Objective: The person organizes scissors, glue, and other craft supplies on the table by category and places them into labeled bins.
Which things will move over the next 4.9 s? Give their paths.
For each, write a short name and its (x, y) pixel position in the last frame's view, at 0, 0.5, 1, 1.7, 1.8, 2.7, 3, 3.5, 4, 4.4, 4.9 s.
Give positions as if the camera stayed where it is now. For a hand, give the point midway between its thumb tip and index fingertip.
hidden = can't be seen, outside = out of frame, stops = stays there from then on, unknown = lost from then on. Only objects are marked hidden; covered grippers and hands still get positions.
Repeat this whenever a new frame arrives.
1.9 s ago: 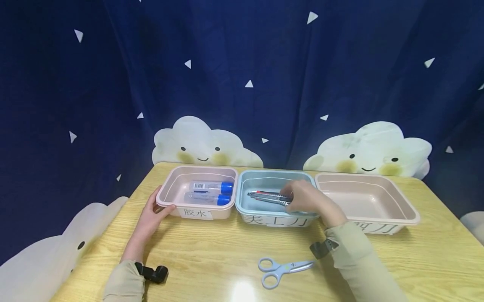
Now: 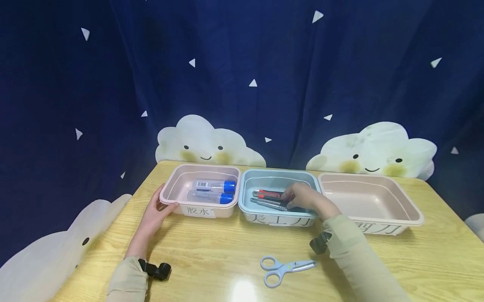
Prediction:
light blue scissors: (285, 268) (285, 268) (285, 268) (285, 268) (285, 268) (285, 268) (285, 268) (288, 265) (295, 257) (313, 240) (333, 224)
right hand: (287, 202) (288, 197) (292, 197) (291, 216) (289, 222) (285, 260) (288, 267) (294, 264) (302, 257) (316, 240) (333, 224)

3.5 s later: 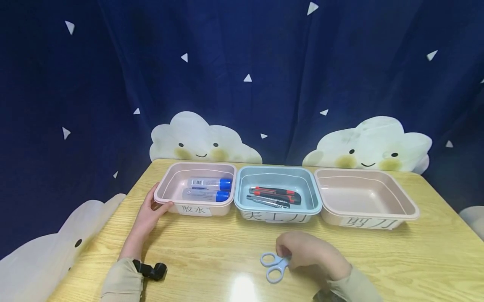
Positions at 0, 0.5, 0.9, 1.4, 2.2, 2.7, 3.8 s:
light blue scissors: (285, 262) (292, 255) (309, 237) (329, 220) (343, 200) (350, 194) (343, 198)
right hand: (291, 261) (298, 255) (313, 237) (330, 221) (345, 200) (352, 193) (345, 201)

